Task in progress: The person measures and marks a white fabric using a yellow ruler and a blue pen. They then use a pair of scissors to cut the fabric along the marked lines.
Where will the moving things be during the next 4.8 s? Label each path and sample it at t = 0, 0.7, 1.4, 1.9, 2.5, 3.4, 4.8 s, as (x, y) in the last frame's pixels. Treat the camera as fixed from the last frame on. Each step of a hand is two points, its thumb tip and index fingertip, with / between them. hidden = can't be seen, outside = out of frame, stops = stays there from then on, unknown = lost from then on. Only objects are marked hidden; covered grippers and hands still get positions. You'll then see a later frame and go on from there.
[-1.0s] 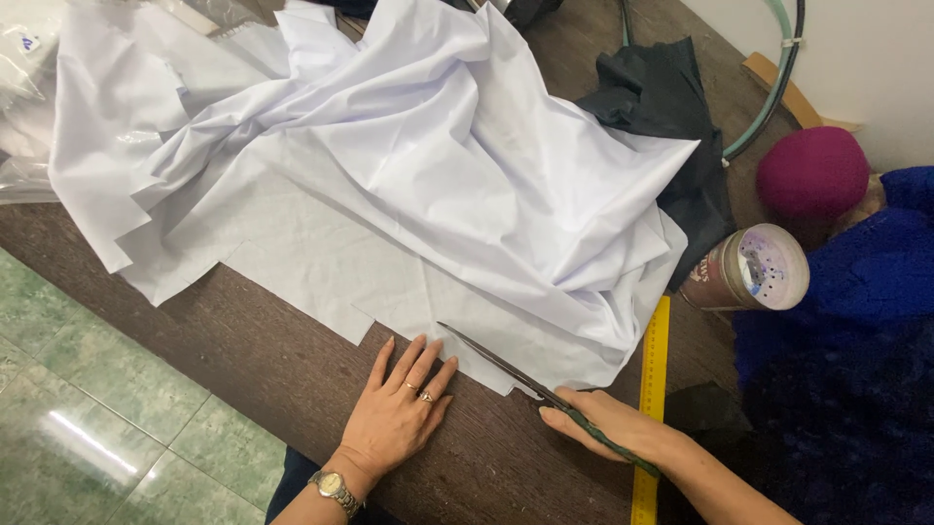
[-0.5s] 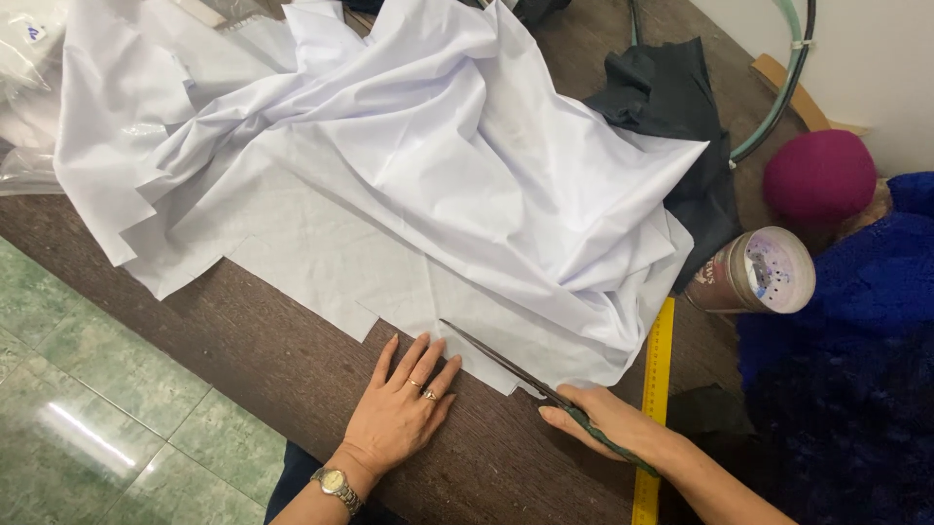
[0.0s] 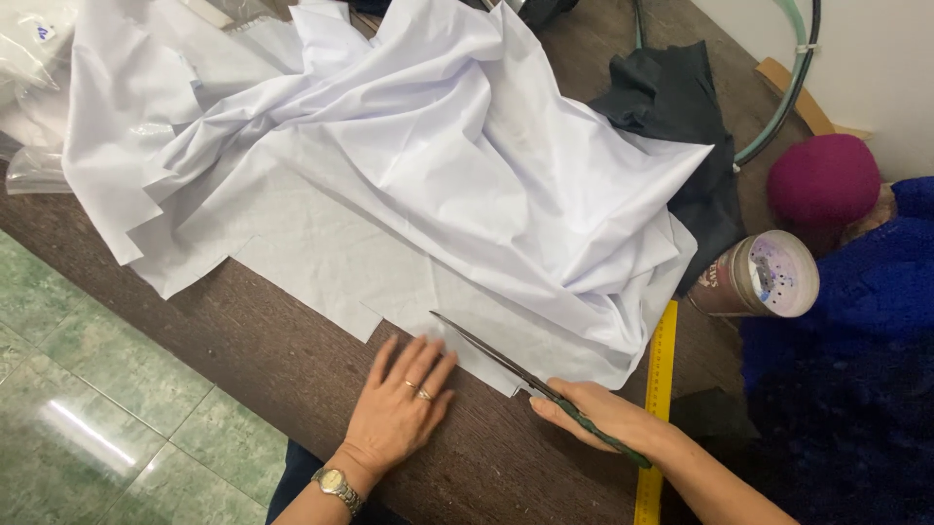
large scissors with green handles: (544, 389) (543, 389) (534, 382) (529, 378) (525, 374) (485, 447) (313, 413)
left hand: (456, 396)/(457, 352) (439, 370)/(436, 333) (438, 369)/(436, 333) (437, 369)/(435, 334) (436, 370)/(434, 333) (343, 326)/(364, 310) (316, 320)/(340, 308)
right hand: (534, 404)/(566, 416) (531, 403)/(568, 413) (522, 397)/(553, 409) (515, 393)/(547, 407) (511, 391)/(544, 403) (485, 462)/(479, 502) (303, 389)/(320, 384)

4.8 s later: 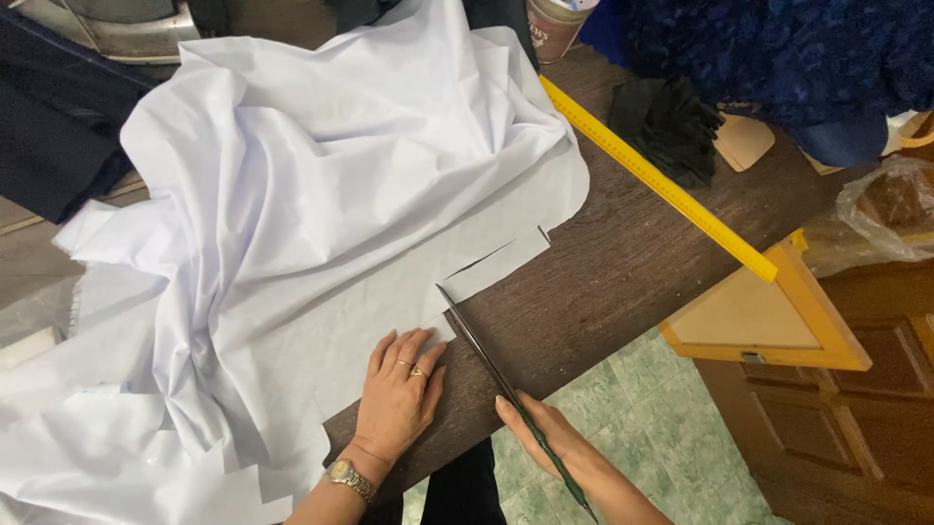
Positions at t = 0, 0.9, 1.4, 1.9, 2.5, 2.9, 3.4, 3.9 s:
large scissors with green handles: (514, 400) (537, 405) (595, 360) (581, 326) (567, 292) (557, 258) (551, 244) (541, 256)
small white fabric strip: (496, 265) (496, 265) (508, 263) outside outside outside outside hidden
left hand: (442, 367)/(442, 343) (441, 353)/(442, 330) (476, 292)/(465, 286) outside (344, 374)/(339, 345) (468, 361)/(449, 340) (474, 357)/(452, 335) (477, 355)/(451, 334)
right hand: (497, 397)/(487, 390) (531, 412)/(531, 409) (608, 387)/(603, 374) unknown

